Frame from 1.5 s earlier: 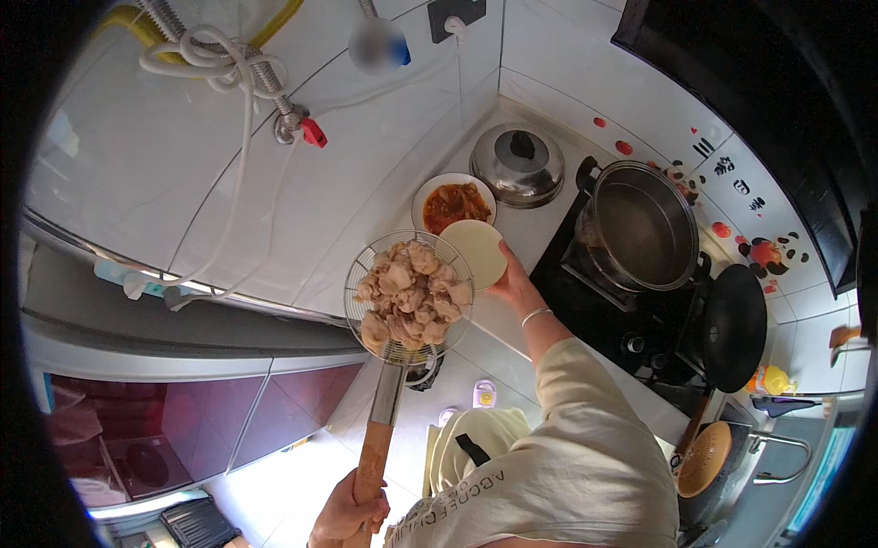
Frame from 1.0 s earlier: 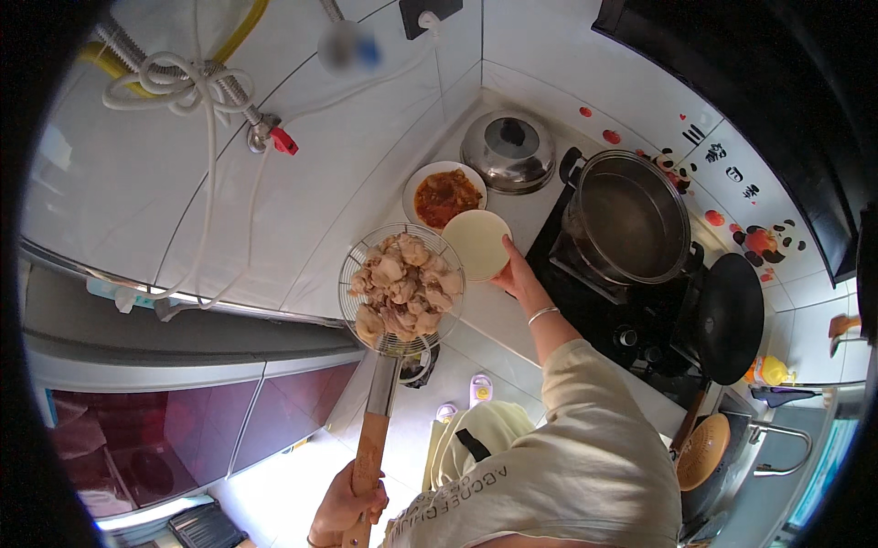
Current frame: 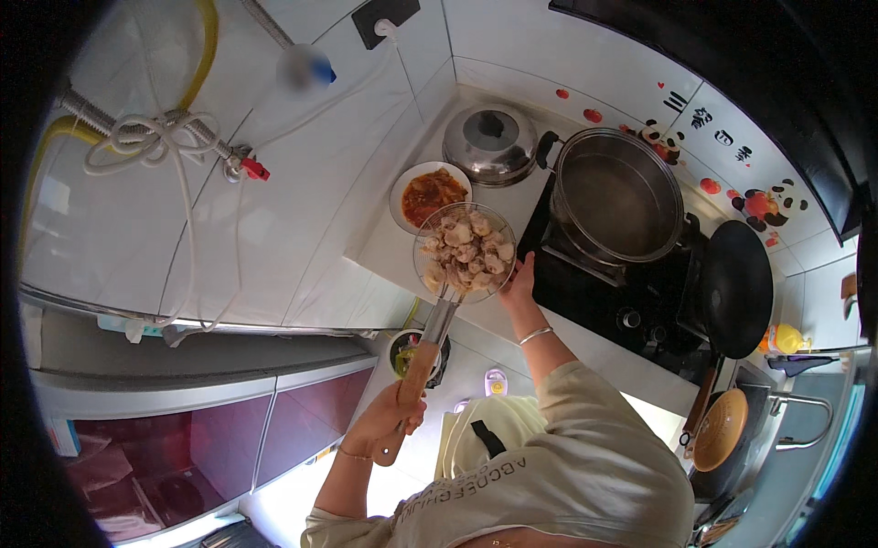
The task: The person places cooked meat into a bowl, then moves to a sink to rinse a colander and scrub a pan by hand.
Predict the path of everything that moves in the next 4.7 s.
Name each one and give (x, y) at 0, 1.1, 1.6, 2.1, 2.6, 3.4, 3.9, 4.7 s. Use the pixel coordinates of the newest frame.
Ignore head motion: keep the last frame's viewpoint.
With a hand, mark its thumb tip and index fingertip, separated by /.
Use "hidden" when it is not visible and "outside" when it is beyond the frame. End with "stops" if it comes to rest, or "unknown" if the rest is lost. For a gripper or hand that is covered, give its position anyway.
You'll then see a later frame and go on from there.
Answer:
wire skimmer with wooden handle, full of meat: (458, 271) (453, 252) (453, 247) (452, 242) (448, 237) (447, 239) (457, 247) (469, 248)
left hand: (424, 409)/(422, 397) (324, 281)/(365, 304) (336, 264)/(342, 259) (332, 228)/(341, 236) (331, 206)/(328, 204) (342, 231)/(339, 228) (333, 260)/(336, 252) (335, 278)/(342, 274)
right hand: (531, 254)/(505, 253) (488, 287)/(491, 277) (486, 308)/(492, 299) (503, 330)/(504, 323) (515, 335)/(513, 329) (520, 329)/(517, 323) stops

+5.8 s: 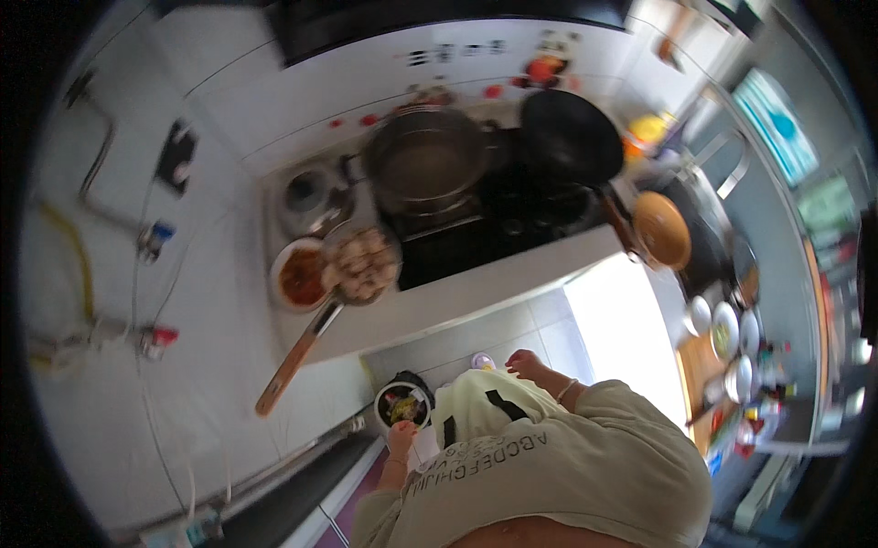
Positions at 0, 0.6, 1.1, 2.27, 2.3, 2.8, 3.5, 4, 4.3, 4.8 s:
brown plastic colander: (661, 230) (661, 230) (654, 227) (685, 211) (684, 211) (692, 172) (685, 160) (687, 173) (683, 162) (691, 207)
left hand: (413, 422)/(411, 422) (521, 355)/(520, 356) (630, 271)/(612, 240) (656, 211)/(645, 196) (656, 202)/(647, 186) (655, 123)/(663, 113) (655, 131)/(666, 127) (654, 127)/(668, 122) (656, 127)/(667, 126) (681, 164)/(686, 153)
right hand: (509, 364)/(506, 364) (602, 363)/(599, 362) (674, 355)/(669, 354) (684, 241)/(678, 239) (686, 238)/(680, 236) (698, 195)/(691, 193) (692, 179)/(689, 182) (693, 193)/(687, 193) (690, 183)/(685, 184) (696, 232)/(691, 232)

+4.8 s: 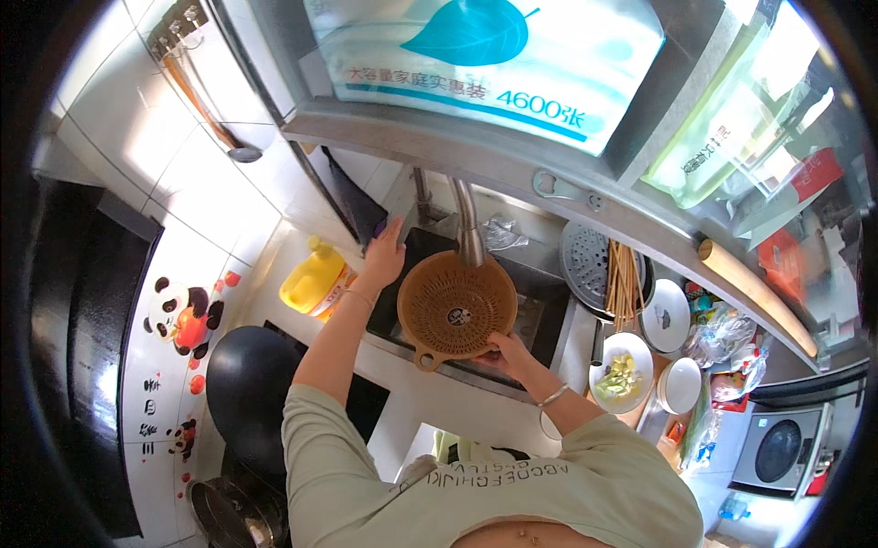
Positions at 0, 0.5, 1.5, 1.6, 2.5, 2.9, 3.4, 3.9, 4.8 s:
brown plastic colander: (457, 306) (479, 292) (481, 307) (487, 306) (481, 295) (461, 303) stops
small grey dishcloth: (502, 233) (502, 233) (502, 233) (502, 233) hidden hidden hidden (471, 296) (447, 341)
left hand: (403, 246)/(400, 217) (442, 243)/(442, 227) (440, 297)/(440, 298) (432, 289)/(429, 290) (457, 339)/(458, 337) (437, 341)/(430, 327) (444, 343)/(436, 328) (441, 343)/(428, 325) (435, 341)/(411, 313)
right hand: (489, 334)/(486, 324) (516, 325)/(513, 317) (510, 335)/(514, 321) (515, 336)/(520, 322) (529, 297)/(538, 281) (516, 248)/(518, 234) (466, 304)/(462, 292) (470, 302)/(462, 294) (454, 348)/(443, 338)

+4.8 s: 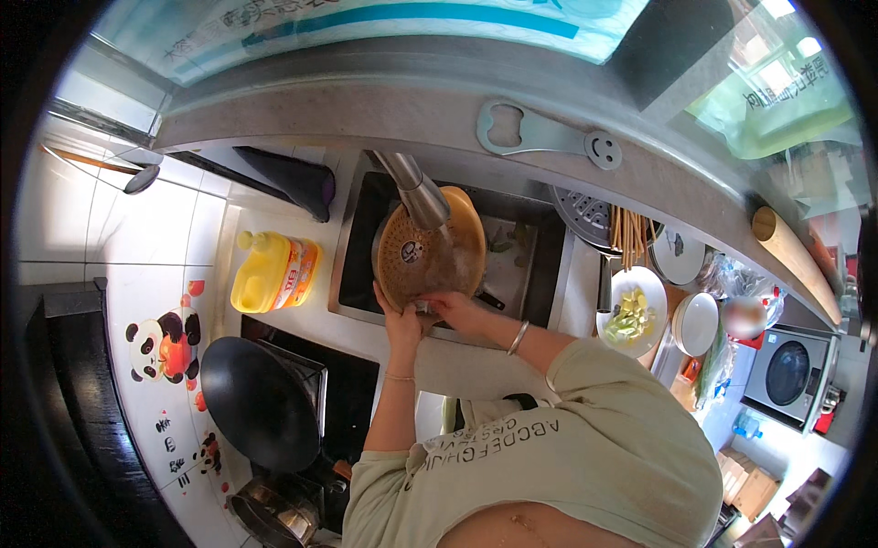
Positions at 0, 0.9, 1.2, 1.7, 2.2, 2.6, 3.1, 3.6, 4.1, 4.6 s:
brown plastic colander: (429, 255) (439, 270) (441, 265) (465, 272) (475, 275) (461, 272) (466, 268) (472, 267) (452, 263) (445, 269)
small grey dishcloth: (424, 307) (462, 240) (453, 295) (456, 227) (441, 238) (470, 240) (441, 312) (420, 252) (483, 250) (465, 279)
left hand: (412, 306)/(379, 279) (419, 322)/(394, 293) (421, 316)/(398, 291) (441, 323)/(440, 311) (448, 321)/(450, 314) (437, 321)/(438, 317) (439, 317)/(437, 303) (442, 315)/(440, 307) (428, 314)/(425, 304) (423, 318)/(419, 308)
right hand: (435, 308)/(421, 298) (479, 253)/(461, 244) (467, 305)/(455, 296) (468, 242)/(454, 228) (455, 235)/(446, 222) (479, 241)/(477, 229) (434, 310)/(441, 312) (416, 260)/(418, 265) (482, 278)/(482, 272) (474, 288)/(469, 283)

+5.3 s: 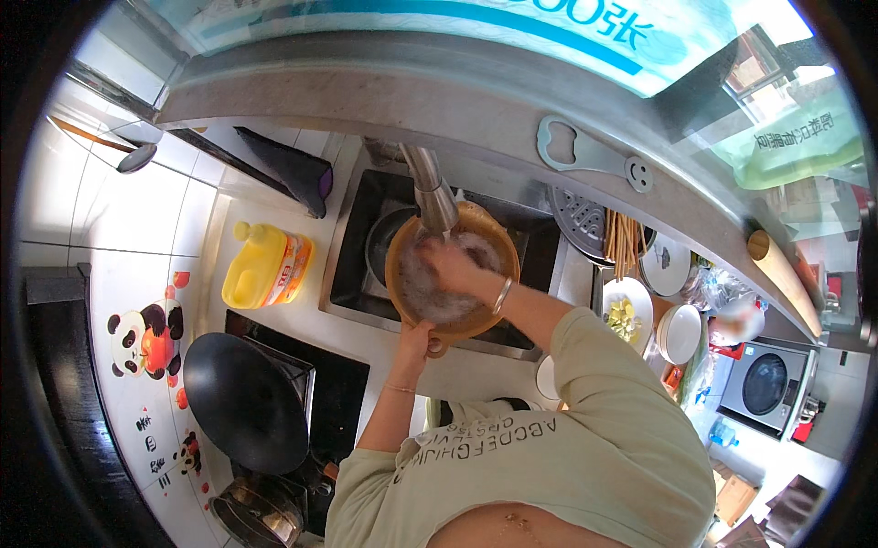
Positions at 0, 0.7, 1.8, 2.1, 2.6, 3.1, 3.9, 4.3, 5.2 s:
brown plastic colander: (451, 271) (447, 275) (450, 277) (447, 280) (423, 299) (415, 324) (412, 332) (444, 307) (434, 260)
small grey dishcloth: (427, 251) (483, 211) (425, 262) (464, 274) (480, 265) (471, 302) (489, 298) (494, 286) (502, 263)
left hand: (431, 322)/(425, 309) (427, 322)/(424, 313) (428, 326)/(423, 313) (426, 328)/(421, 317) (407, 351)/(403, 340) (401, 376)/(394, 358) (384, 382)/(355, 348) (402, 345)/(383, 326) (380, 290)/(381, 284)
right hand: (439, 271)/(423, 258) (492, 253)/(486, 245) (433, 284)/(428, 274) (466, 291)/(457, 285) (489, 252)/(485, 248) (466, 305)/(464, 283) (472, 300)/(470, 260) (492, 292)/(489, 272) (491, 260)/(495, 233)

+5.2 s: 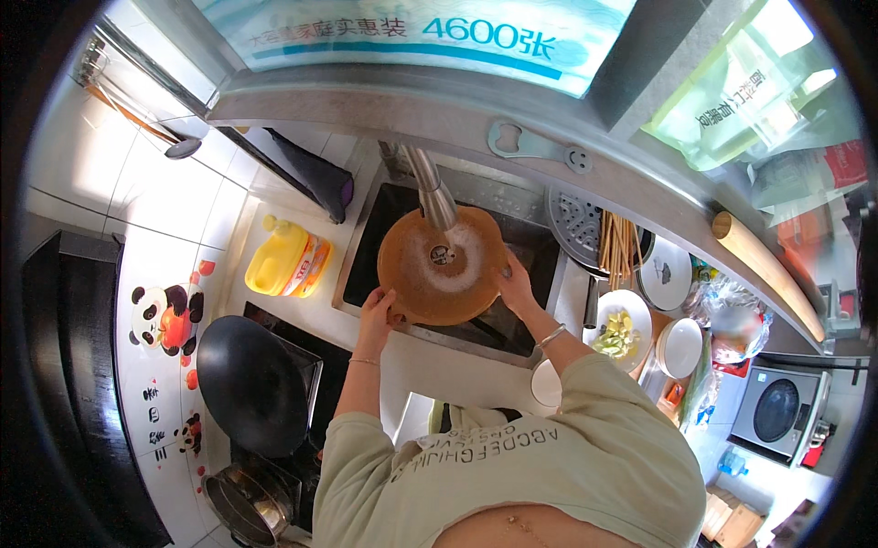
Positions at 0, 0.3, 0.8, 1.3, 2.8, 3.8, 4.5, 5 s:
brown plastic colander: (442, 264) (446, 274) (451, 258) (473, 287) (468, 251) (424, 251) (443, 264) (481, 268)
small grey dishcloth: (505, 271) (509, 277) (518, 261) (493, 252) (428, 263) (474, 250) (498, 255) (532, 233)
left hand: (391, 287)/(393, 283) (411, 294)/(402, 279) (397, 274)/(403, 235) (427, 281)/(445, 252) (418, 253)/(423, 272) (412, 264)/(414, 254) (404, 275)/(414, 264) (415, 316)/(411, 310)
right hand: (495, 267)/(500, 243) (495, 274)/(499, 254) (527, 251)/(522, 244) (495, 239)/(480, 248) (441, 259)/(437, 229) (478, 252)/(477, 238) (497, 246)/(482, 251) (534, 234)/(528, 226)

